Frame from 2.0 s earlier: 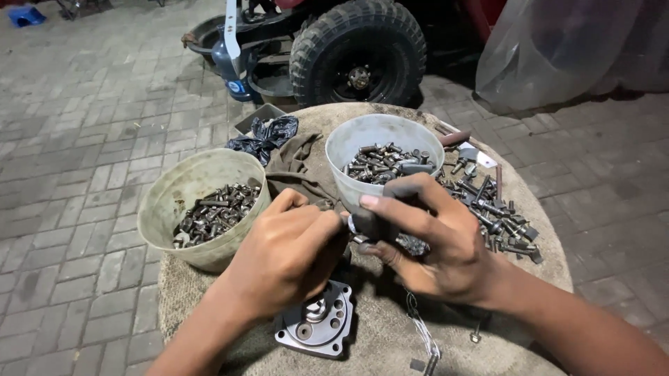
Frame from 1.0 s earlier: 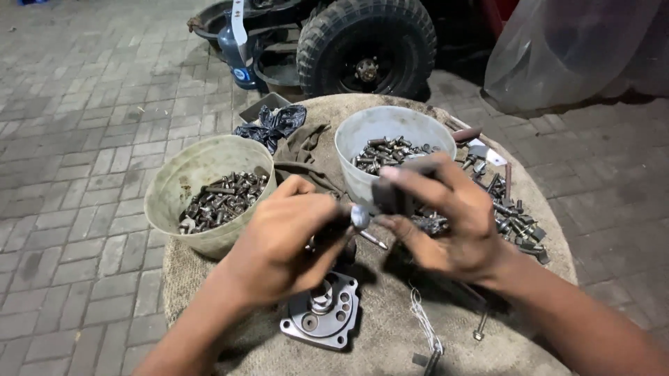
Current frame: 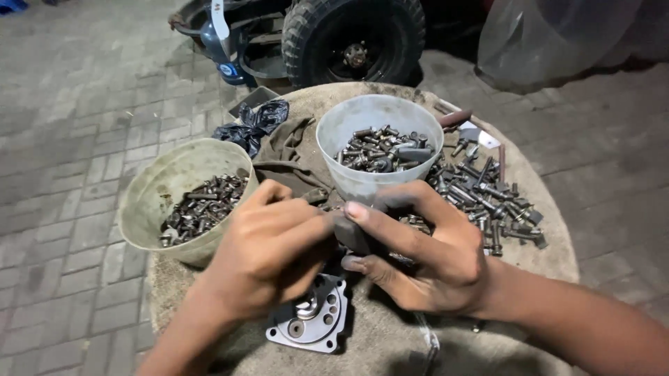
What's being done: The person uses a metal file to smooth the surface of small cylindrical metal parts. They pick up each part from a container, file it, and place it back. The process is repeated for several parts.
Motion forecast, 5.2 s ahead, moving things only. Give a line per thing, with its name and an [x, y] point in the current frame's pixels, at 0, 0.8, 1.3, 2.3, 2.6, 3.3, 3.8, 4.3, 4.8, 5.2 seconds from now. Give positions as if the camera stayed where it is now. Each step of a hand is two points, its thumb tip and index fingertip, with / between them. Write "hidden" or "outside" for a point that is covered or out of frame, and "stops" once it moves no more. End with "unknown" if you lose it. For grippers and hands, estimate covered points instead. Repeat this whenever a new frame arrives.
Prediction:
grey file with reddish handle: [352, 234] [424, 215] [442, 241] [417, 240] [427, 239] [417, 236] [411, 233] stops
white plastic tub of bolts: [379, 143] [379, 143] [380, 141] [358, 145] [361, 157] stops
short silver bolt: [334, 214] [150, 114] hidden hidden hidden hidden hidden hidden hidden hidden
left hand: [326, 234]/[335, 232] [189, 136]/[166, 110] [330, 188]/[355, 166] [323, 167]/[333, 154] [352, 145]/[356, 147] [372, 151]/[367, 123] [370, 149]/[371, 143] [367, 112]/[388, 99] [398, 133]/[394, 122] [355, 190]/[346, 195]
right hand: [356, 259]/[360, 209] [430, 184]/[422, 122] [459, 188]/[452, 182] [428, 187]/[417, 172] [435, 187]/[421, 181] [420, 184]/[418, 181] [415, 159]/[410, 156] [435, 118]/[430, 104] [415, 128]/[415, 109] [399, 160]/[379, 152]

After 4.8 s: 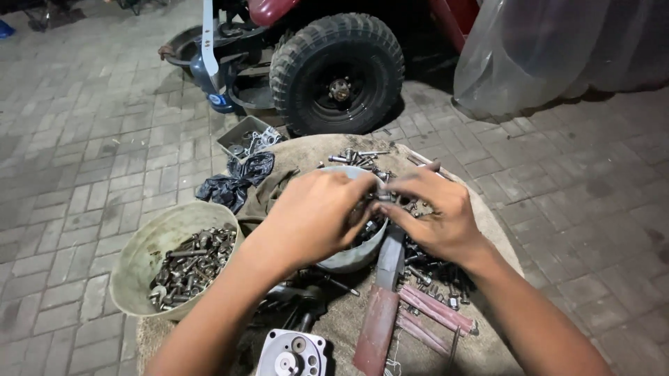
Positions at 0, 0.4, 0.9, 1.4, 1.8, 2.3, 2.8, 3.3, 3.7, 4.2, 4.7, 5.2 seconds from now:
long bolt with dark washers: hidden hidden hidden [362, 187] [360, 203] [333, 230] [334, 228] [329, 247] [330, 254] [335, 240] [333, 242] [333, 248]
left hand: [367, 209]/[364, 197] [330, 258]/[323, 260] [327, 271]/[319, 260] [325, 274]/[319, 260] [321, 261]/[312, 222] [316, 271]/[310, 239] [320, 261]/[311, 231] [324, 265]/[317, 241] [324, 271]/[321, 249] [321, 263]/[309, 232] [303, 256]/[308, 240] [309, 260]/[310, 250]
right hand: [381, 204]/[381, 189] [369, 228]/[352, 220] [351, 249]/[342, 214] [386, 190]/[382, 172] [386, 192]/[381, 174] [355, 229]/[352, 197] [347, 235]/[351, 209] [343, 252]/[333, 239] [336, 258]/[330, 247] [360, 238]/[353, 228] [357, 242]/[351, 230] [354, 256]/[353, 237]

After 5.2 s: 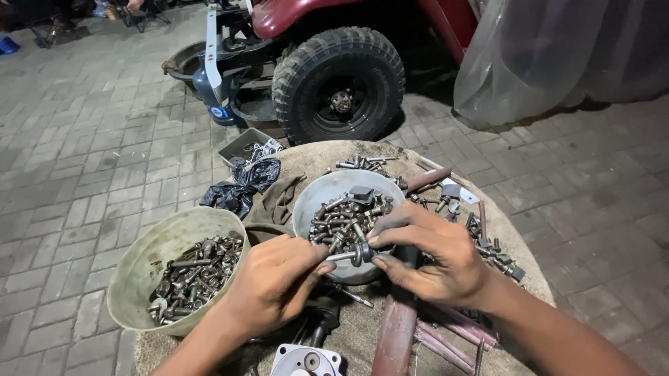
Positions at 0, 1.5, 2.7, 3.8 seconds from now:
long bolt with dark washers: [352, 255] [345, 266] [353, 282] [340, 253]
left hand: [326, 268]/[327, 257] [342, 280]/[333, 260] [351, 300]/[330, 304] [325, 270]/[321, 228]
right hand: [375, 263]/[374, 242] [360, 274]/[355, 256] [361, 290]/[353, 271] [378, 262]/[361, 237]

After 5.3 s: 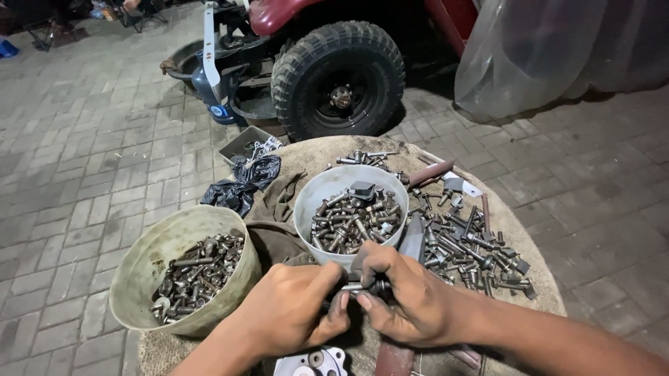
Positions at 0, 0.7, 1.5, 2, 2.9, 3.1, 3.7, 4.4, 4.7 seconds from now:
white plastic tub of bolts: [351, 214] [351, 214] [351, 214] [349, 218] [354, 220] [352, 223] [346, 229] [349, 220] [349, 220]
long bolt with dark washers: [363, 286] [356, 259] [361, 218] hidden hidden hidden hidden hidden hidden
small brass-tinted bolt: hidden hidden hidden hidden hidden hidden hidden [385, 308] [376, 287]
left hand: [350, 303]/[329, 294] [337, 280]/[328, 277] [344, 277]/[320, 207] [320, 232]/[293, 185] [310, 235]/[320, 189] [313, 232]/[307, 197] [314, 238]/[300, 205] [379, 318]/[381, 297] [378, 296]/[365, 294]
right hand: [363, 299]/[366, 284] [362, 272]/[367, 244] [373, 224]/[381, 216] [381, 195]/[388, 214] [375, 190]/[369, 183] [347, 191]/[348, 189] [339, 202]/[350, 193] [380, 316]/[377, 298] [381, 297]/[367, 279]

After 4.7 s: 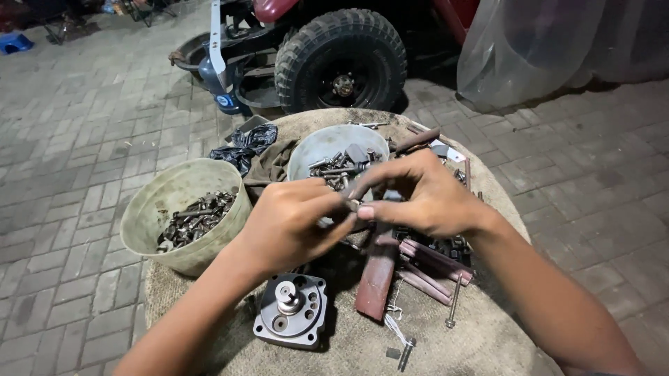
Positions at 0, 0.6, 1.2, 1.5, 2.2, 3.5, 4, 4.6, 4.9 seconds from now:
grey file with reddish handle: [382, 251] [384, 255] [391, 245] [384, 249] [385, 218] [366, 281] stops
small brass-tinted bolt: [353, 206] hidden hidden hidden [396, 174] [374, 229] hidden hidden hidden
left hand: [357, 216]/[345, 215] [375, 272]/[384, 231] [377, 261]/[395, 232] [379, 263]/[385, 239] [382, 240]/[377, 210] [361, 257]/[364, 240] [356, 260]/[370, 242] stops
right hand: [357, 210]/[346, 197] [380, 266]/[385, 261] [398, 204]/[393, 201] [386, 211]/[391, 210] [404, 178]/[403, 169] [374, 233]/[371, 230] [383, 244]/[389, 243] [386, 240]/[390, 244] [386, 223]/[389, 220]

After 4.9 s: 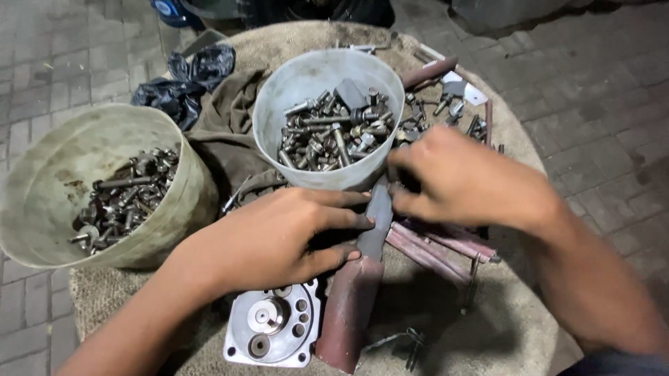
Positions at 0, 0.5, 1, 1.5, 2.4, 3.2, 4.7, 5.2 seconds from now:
left hand: [353, 253]/[371, 224] [347, 251]/[368, 225] [343, 250]/[367, 225] [350, 255]/[362, 231] [347, 255]/[365, 228] [343, 255]/[363, 229] stops
right hand: [390, 195]/[393, 190] [391, 201]/[398, 200] [390, 202]/[400, 208] [389, 195]/[402, 202] [386, 196]/[397, 199] [385, 247]/[397, 232] [388, 195]/[399, 193] [386, 200]/[399, 198]

